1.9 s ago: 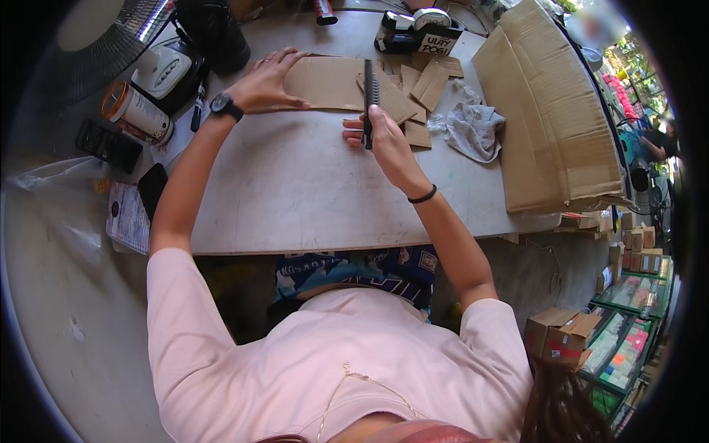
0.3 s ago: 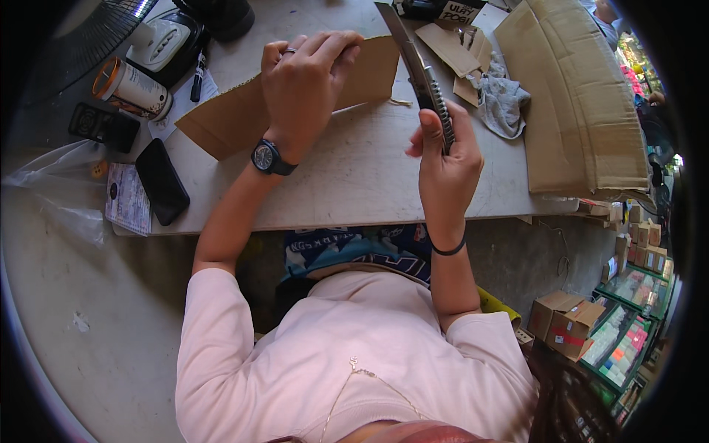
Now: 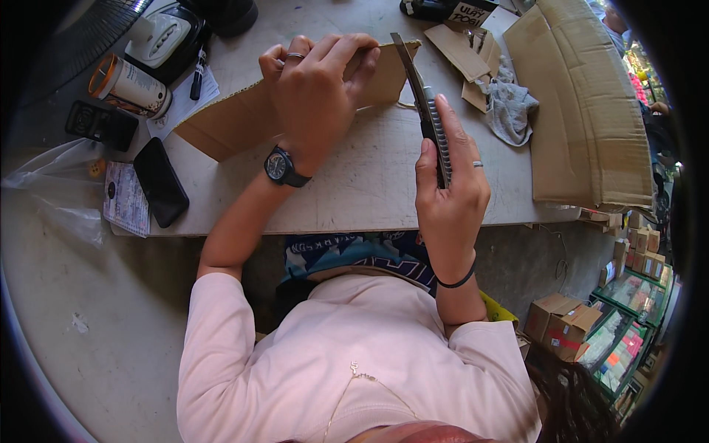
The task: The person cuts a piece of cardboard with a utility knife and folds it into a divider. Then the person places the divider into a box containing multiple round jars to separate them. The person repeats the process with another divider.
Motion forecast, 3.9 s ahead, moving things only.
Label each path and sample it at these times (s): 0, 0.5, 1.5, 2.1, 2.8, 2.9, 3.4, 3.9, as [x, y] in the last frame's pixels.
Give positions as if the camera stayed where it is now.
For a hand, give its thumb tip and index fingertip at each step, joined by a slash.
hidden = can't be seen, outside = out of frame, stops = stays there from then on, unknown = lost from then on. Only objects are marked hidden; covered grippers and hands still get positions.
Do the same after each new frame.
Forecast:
utility knife: [429, 116] [415, 120] [402, 98] [404, 108] [409, 112] [411, 115] [405, 113] [396, 124]
brown cardboard sheet: [282, 102] [288, 99] [290, 96] [295, 100] [296, 105] [296, 107] [292, 102] [299, 103]
left hand: [372, 54]/[367, 47] [373, 47]/[367, 46] [368, 49]/[366, 43] [371, 52]/[364, 47] [377, 57]/[368, 55] [377, 60]/[369, 58] [374, 58]/[364, 54] [388, 67]/[383, 53]
right hand: [432, 143]/[447, 96] [417, 150]/[425, 106] [406, 145]/[408, 97] [404, 149]/[413, 95] [419, 142]/[418, 106] [422, 146]/[420, 112] [413, 142]/[414, 111] [403, 144]/[402, 116]

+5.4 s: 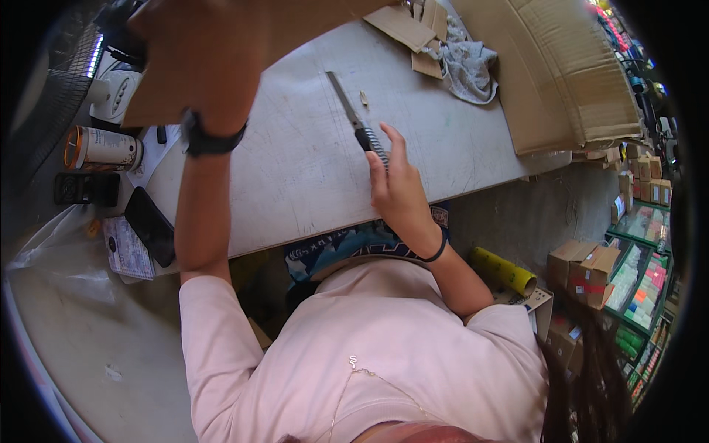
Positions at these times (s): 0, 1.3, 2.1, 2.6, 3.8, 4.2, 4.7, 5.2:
utility knife: [363, 133] [363, 37] [356, 25] [360, 38] [359, 41] [359, 44] [367, 56] [359, 46]
brown cardboard sheet: [255, 39] [290, 60] stops
left hand: outside [340, 23]/[335, 14] [343, 23]/[342, 18] [345, 20]/[343, 18] [352, 26]/[350, 19] [351, 25]/[348, 21] [352, 20]/[346, 19] [356, 17]/[347, 15]
right hand: [371, 155]/[379, 130] [362, 52]/[378, 61] [357, 44]/[373, 49] [357, 64]/[374, 63] [359, 68]/[371, 61] [358, 81]/[369, 69] [367, 86]/[380, 80] [363, 76]/[369, 71]

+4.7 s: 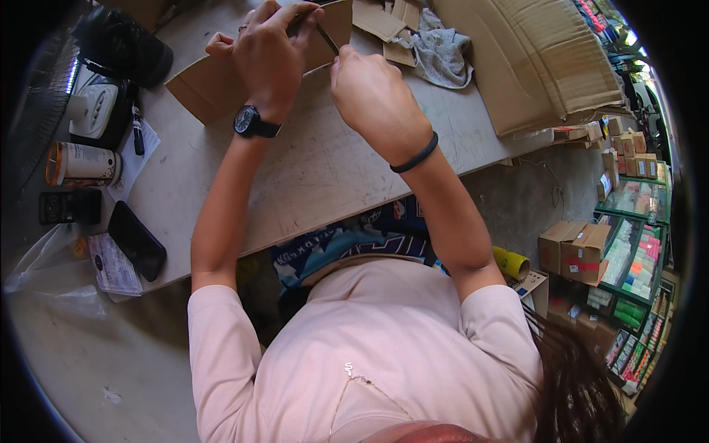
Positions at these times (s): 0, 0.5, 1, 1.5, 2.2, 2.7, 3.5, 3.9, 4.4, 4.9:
utility knife: [333, 48] [325, 39] [329, 51] [334, 62] [331, 66] [340, 75] [456, 74] [428, 72] [347, 52] [333, 28]
brown cardboard sheet: [257, 63] [257, 60] [253, 64] [256, 61] [255, 56] [263, 54] [295, 12] [298, 50] [293, 61] [294, 62]
narrow cardboard strip: hidden hidden hidden hidden hidden hidden [398, 2] [399, 26] stops
left hand: [315, 11]/[309, 11] [319, 8]/[310, 7] [316, 16]/[308, 13] [325, 22]/[312, 22] [318, 14]/[305, 15] [337, 31]/[328, 34] outside [321, 13]/[319, 2] [317, 25]/[313, 23] [318, 27]/[316, 21]
right hand: [336, 78]/[348, 70] [331, 69]/[337, 63] [324, 73]/[327, 70] [344, 90]/[350, 87] [337, 87]/[339, 82] [342, 99]/[345, 94] [455, 65]/[449, 89] [426, 75]/[422, 96] [344, 68]/[358, 74] [330, 55]/[347, 55]

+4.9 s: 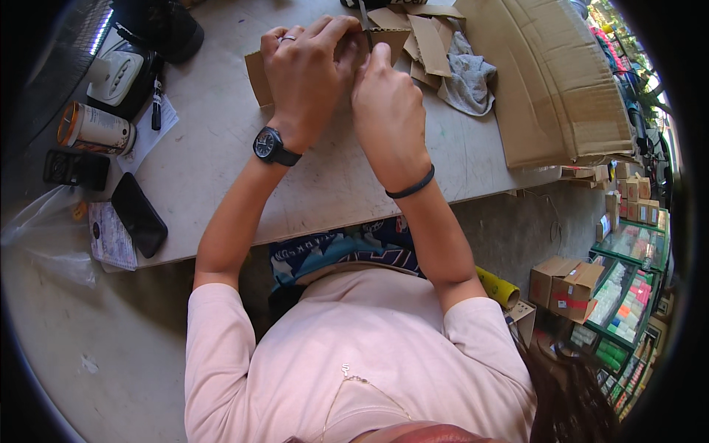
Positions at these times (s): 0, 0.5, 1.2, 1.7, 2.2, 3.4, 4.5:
utility knife: [369, 40] [369, 54] hidden hidden hidden [370, 99] hidden
brown cardboard sheet: [327, 66] [329, 69] [333, 70] [314, 47] outside [350, 91] [366, 94]
left hand: [356, 36]/[355, 30] [362, 39]/[358, 37] [370, 43]/[369, 38] [378, 19]/[384, 11] outside [347, 68]/[343, 61] [355, 85]/[347, 77]
right hand: [362, 65]/[378, 68] [364, 72]/[379, 78] [361, 105]/[364, 102] [353, 71]/[363, 70] [402, 96]/[405, 106] [368, 120]/[377, 125] [360, 127]/[367, 125]

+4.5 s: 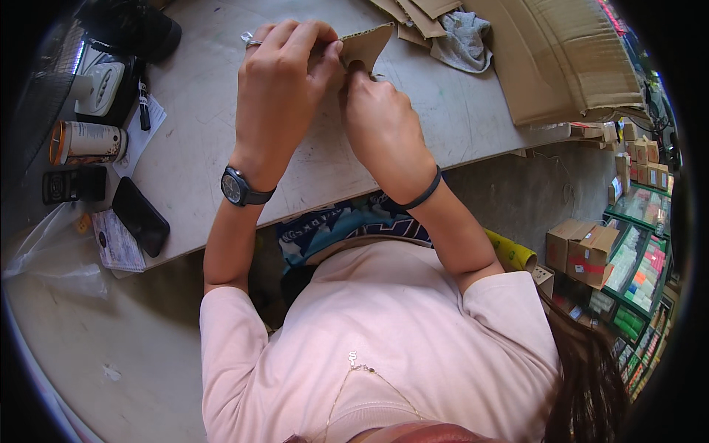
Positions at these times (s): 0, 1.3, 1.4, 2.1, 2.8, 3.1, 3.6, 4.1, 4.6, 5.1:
utility knife: hidden [300, 26] [333, 31] [390, 45] [334, 22] [333, 21] [327, 21] [313, 0] hidden hidden
brown cardboard sheet: [349, 55] outside outside [316, 10] [312, 18] [310, 19] [310, 17] [315, 2] [318, 12] [320, 18]
left hand: [336, 48]/[327, 41] outside outside outside [303, 5]/outside outside outside [294, 1]/outside [294, 5]/outside [298, 1]/outside
right hand: [350, 93]/[358, 90] [332, 60]/[337, 53] [343, 65]/[347, 59] [386, 56]/[393, 74] [330, 37]/[345, 42] [330, 36]/[345, 41] [325, 39]/[342, 45] [313, 28]/[329, 28] [325, 55]/[335, 53] [328, 69]/[331, 70]

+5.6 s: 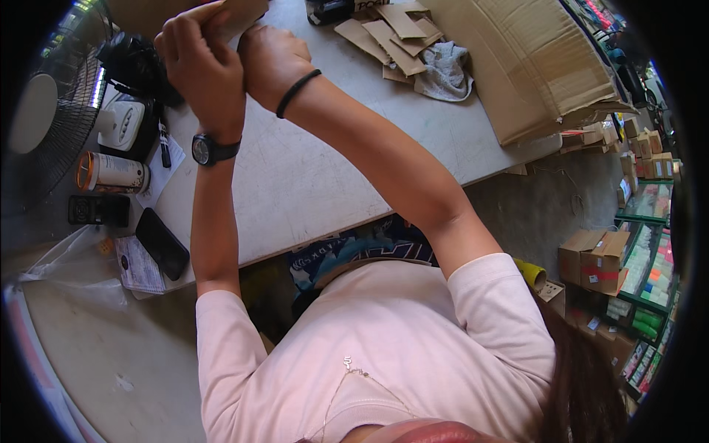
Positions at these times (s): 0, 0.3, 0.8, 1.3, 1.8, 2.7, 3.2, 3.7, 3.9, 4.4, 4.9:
utility knife: hidden [284, 59] [403, 123] [393, 118] [356, 59] [300, 86] [312, 94] [301, 108] [276, 142] [286, 162] [276, 173]
brown cardboard sheet: [238, 16] outside hidden hidden hidden hidden hidden hidden hidden hidden hidden
left hand: [221, 19]/[221, 9] outside outside [308, 53]/[308, 51] [349, 134]/[358, 127] [311, 129]/[320, 112] [332, 149]/[310, 138] [332, 159]/[312, 144] [307, 180]/[296, 177] [287, 187]/[280, 193] [286, 194]/[278, 199]
right hand: [256, 75]/[256, 63] [294, 86]/[301, 79] [399, 132]/[407, 140] [383, 112]/[389, 113] [362, 57]/[347, 50] [313, 106]/[304, 85] [320, 106]/[303, 112] [307, 115]/[299, 127] [291, 148]/[290, 147] [294, 166]/[297, 149] [282, 180]/[273, 162]

